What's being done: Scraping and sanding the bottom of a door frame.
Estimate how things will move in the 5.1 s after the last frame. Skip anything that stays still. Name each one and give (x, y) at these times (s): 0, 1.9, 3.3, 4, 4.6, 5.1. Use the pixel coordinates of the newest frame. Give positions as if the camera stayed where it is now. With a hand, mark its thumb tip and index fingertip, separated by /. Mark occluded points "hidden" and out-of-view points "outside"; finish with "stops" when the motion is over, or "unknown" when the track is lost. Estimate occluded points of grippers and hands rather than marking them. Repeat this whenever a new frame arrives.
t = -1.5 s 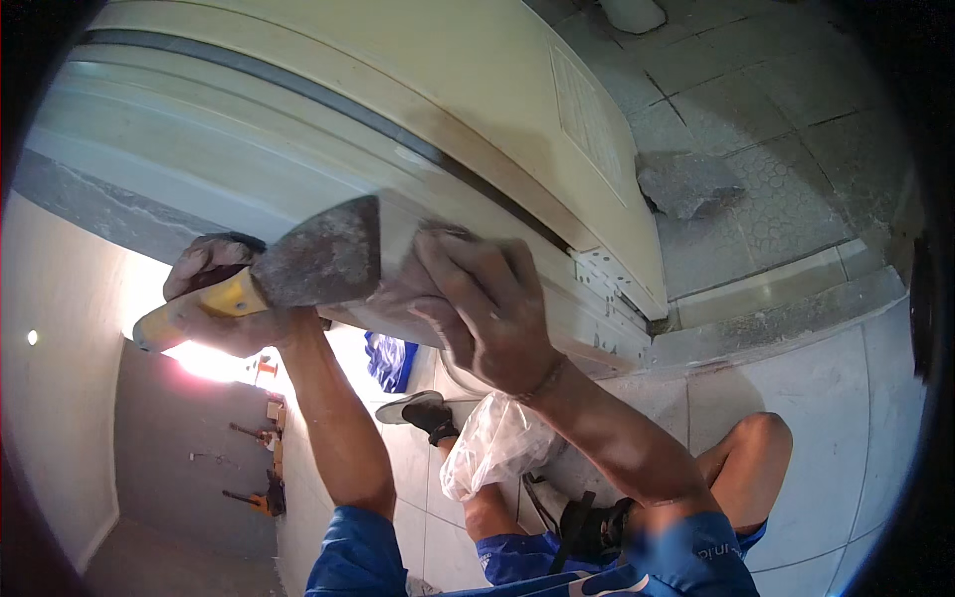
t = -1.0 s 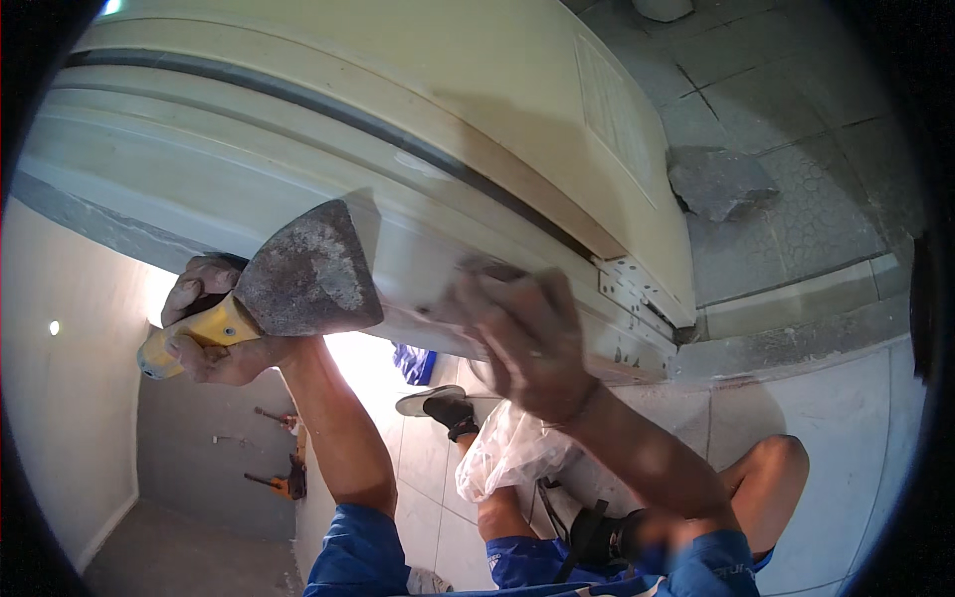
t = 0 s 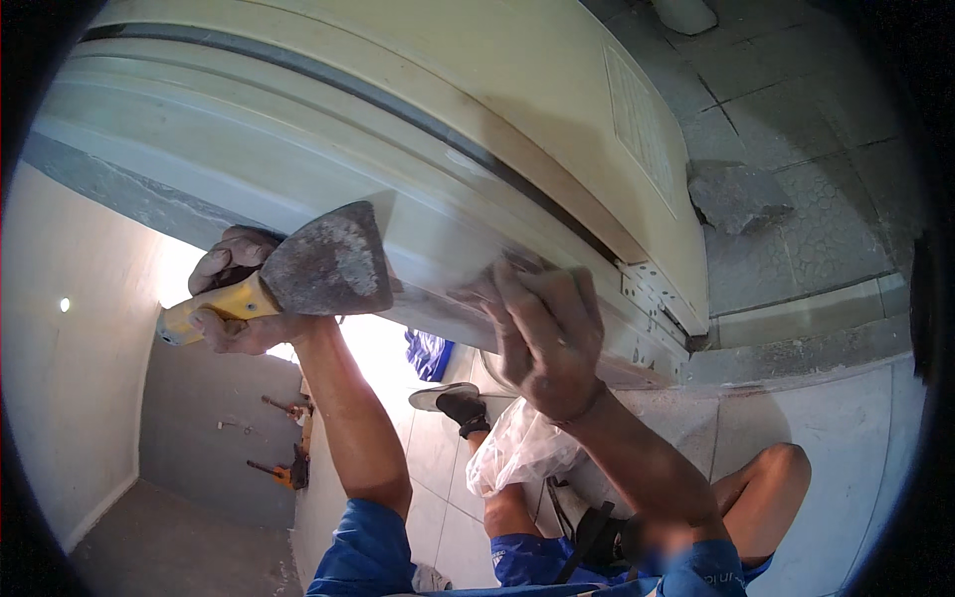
putty knife with yellow handle: (275, 287) (269, 289) (259, 293) (253, 293) (245, 294) (252, 288)
folded sheet of sandpaper: (492, 287) (403, 253) (358, 249) (437, 297) (432, 322) (450, 326)
left hand: (187, 311)/(222, 256) (203, 317)/(233, 295) (199, 325)/(234, 298) (187, 328)/(224, 304) (189, 325)/(225, 302) (185, 316)/(224, 295)
right hand: (500, 304)/(504, 268) (422, 271)/(411, 234) (366, 313)/(372, 223) (442, 341)/(426, 274) (448, 321)/(433, 264) (463, 328)/(448, 283)

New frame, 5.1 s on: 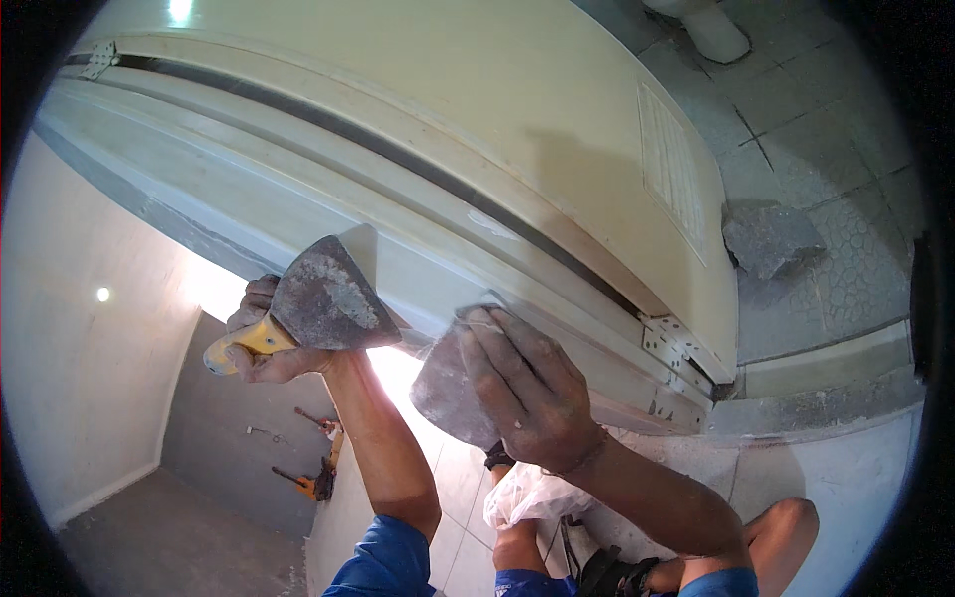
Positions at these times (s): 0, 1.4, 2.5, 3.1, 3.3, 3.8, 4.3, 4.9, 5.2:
folded sheet of sandpaper: (463, 376) (473, 374) (413, 345) (429, 352) (545, 407) (527, 370) (498, 345) stops
right hand: (476, 378)/(462, 337) (487, 381)/(478, 330) (457, 370)/(456, 303) (467, 377)/(468, 321) (543, 409)/(543, 372) (501, 423)/(531, 363) (503, 384)/(508, 344) (487, 389)/(496, 362) (499, 382)/(503, 361)

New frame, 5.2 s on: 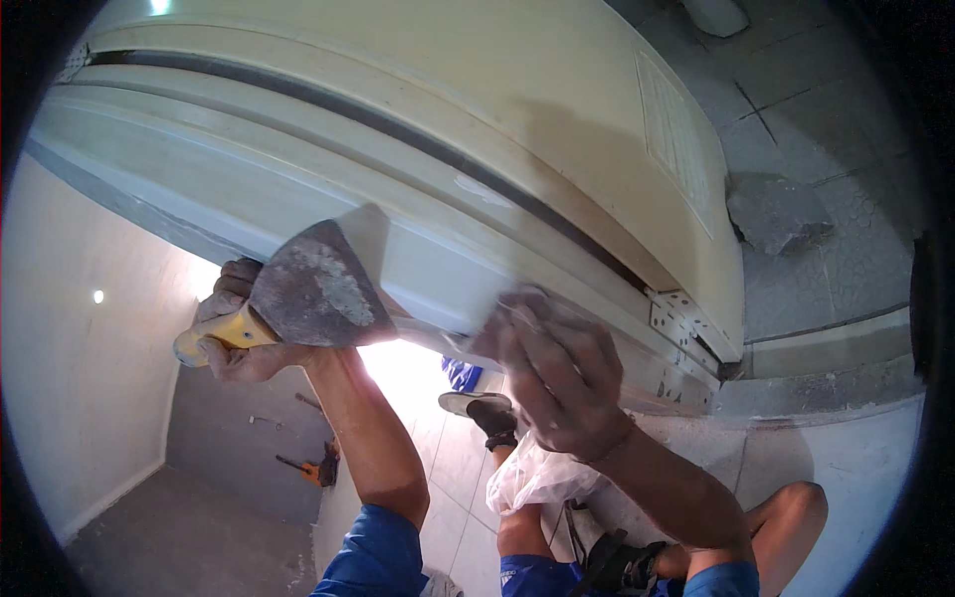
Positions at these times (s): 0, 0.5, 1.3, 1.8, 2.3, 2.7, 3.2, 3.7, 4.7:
putty knife with yellow handle: (267, 315) (281, 316) (450, 490) (615, 481) (646, 470) (651, 452) (649, 469) (648, 486) (642, 477)
folded sheet of sandpaper: (504, 328) (486, 327) (648, 473) (661, 497) (642, 498) (634, 483) (603, 484) (195, 347) (523, 437)
left hand: (200, 332)/(238, 313) (210, 341)/(242, 312) (437, 480)/(469, 460) (616, 490)/(618, 475) (617, 471)/(630, 467) (650, 493)/(637, 465) (607, 489)/(603, 476) (218, 335)/(177, 325) (519, 453)/(505, 457)
right hand: (501, 366)/(506, 343) (490, 365)/(495, 343) (663, 462)/(660, 453) (657, 492)/(653, 484) (647, 494)/(640, 483) (642, 478)/(641, 465) (641, 491)/(635, 479) (640, 500)/(636, 492) (638, 500)/(625, 491)

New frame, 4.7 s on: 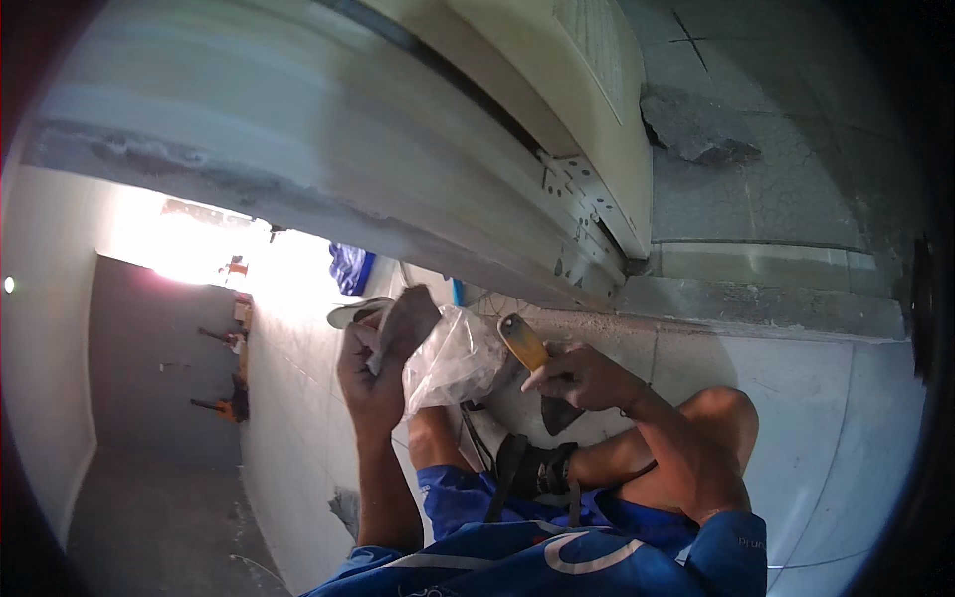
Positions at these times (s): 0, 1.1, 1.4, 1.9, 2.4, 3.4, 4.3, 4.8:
putty knife with yellow handle: (543, 372) (510, 425) (528, 412) (623, 301) (600, 320) (592, 310) (560, 330) (552, 331)
folded sheet of sandpaper: (403, 325) (483, 445) (506, 435) (408, 350) (469, 287) (487, 315) (517, 312) (510, 301)
left hand: (400, 344)/(385, 349) (514, 425)/(528, 423) (536, 421)/(543, 405) (436, 324)/(413, 315) (491, 303)/(476, 292) (477, 310)/(475, 291) (515, 312)/(510, 282) (506, 300)/(506, 276)
right hand: (541, 397)/(526, 387) (521, 476)/(507, 445) (521, 439)/(553, 370) (601, 298)/(604, 268) (577, 308)/(577, 279) (576, 322)/(581, 281) (567, 326)/(569, 280) (557, 332)/(567, 274)

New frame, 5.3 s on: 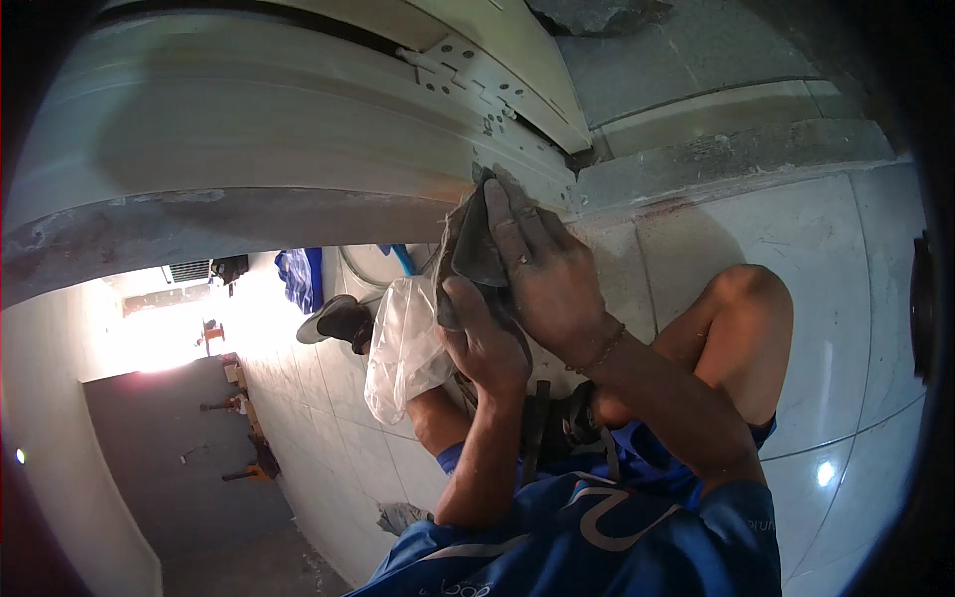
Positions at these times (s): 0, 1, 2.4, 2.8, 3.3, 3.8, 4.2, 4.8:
putty knife with yellow handle: (491, 261) (514, 268) (512, 253) (509, 263) (515, 252) (510, 265) (509, 247) (495, 241)
folded sheet of sandpaper: (452, 261) hidden (579, 367) stops
left hand: (458, 269)/(460, 222) (574, 363)/(592, 363) (527, 272)/(551, 234) (536, 251)/(517, 221) (538, 224)/(544, 233) (531, 229)/(541, 226) (530, 222)/(540, 222) (515, 220)/(527, 225)
right hand: (505, 261)/(495, 180) (498, 287)/(497, 179) (526, 280)/(512, 182) (566, 314)/(543, 217) (570, 296)/(533, 212) (585, 317)/(537, 214) (584, 290)/(537, 200) (577, 292)/(531, 202)

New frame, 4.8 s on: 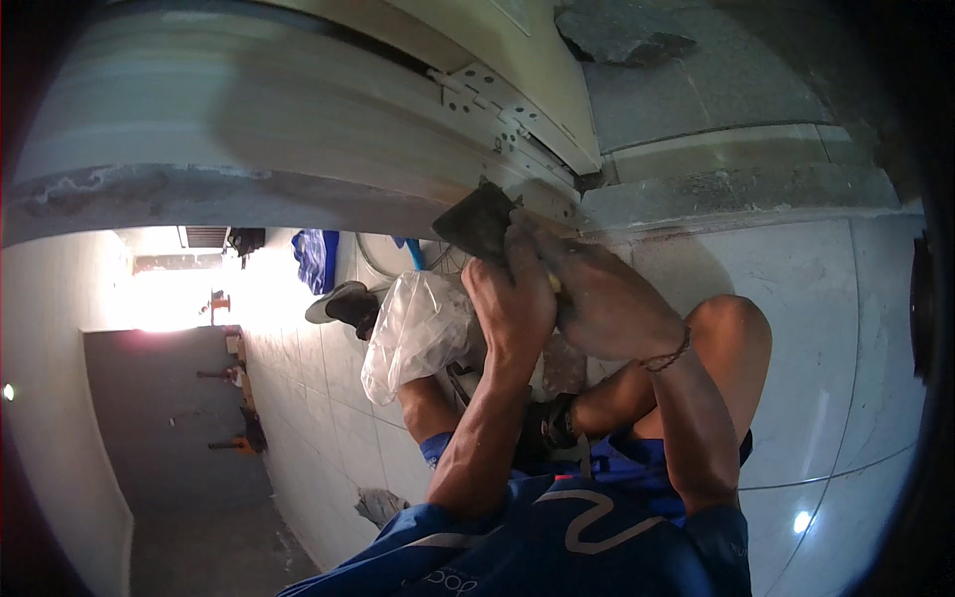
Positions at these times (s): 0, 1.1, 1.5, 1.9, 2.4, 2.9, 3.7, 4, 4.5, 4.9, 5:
putty knife with yellow handle: (497, 243) (492, 230) (489, 231) (481, 254) (482, 232) (488, 210) (477, 215) (481, 213) (475, 210) (517, 233) (524, 255)
left hand: (515, 227)/(526, 233) (511, 227)/(492, 231) (510, 219)/(517, 241) (510, 234)/(513, 251) (507, 224)/(498, 247) (511, 218)/(501, 222) (504, 217)/(494, 232) (506, 218)/(495, 238) (496, 214)/(491, 237) (526, 224)/(515, 241) (536, 249)/(527, 265)
right hand: (563, 298)/(532, 213) (544, 289)/(519, 209) (538, 292)/(516, 211) (514, 307)/(508, 212) (488, 308)/(493, 233) (493, 288)/(500, 219) (485, 284)/(495, 217) (483, 287)/(498, 217) (478, 283)/(500, 212) (506, 289)/(525, 230) (511, 313)/(533, 256)

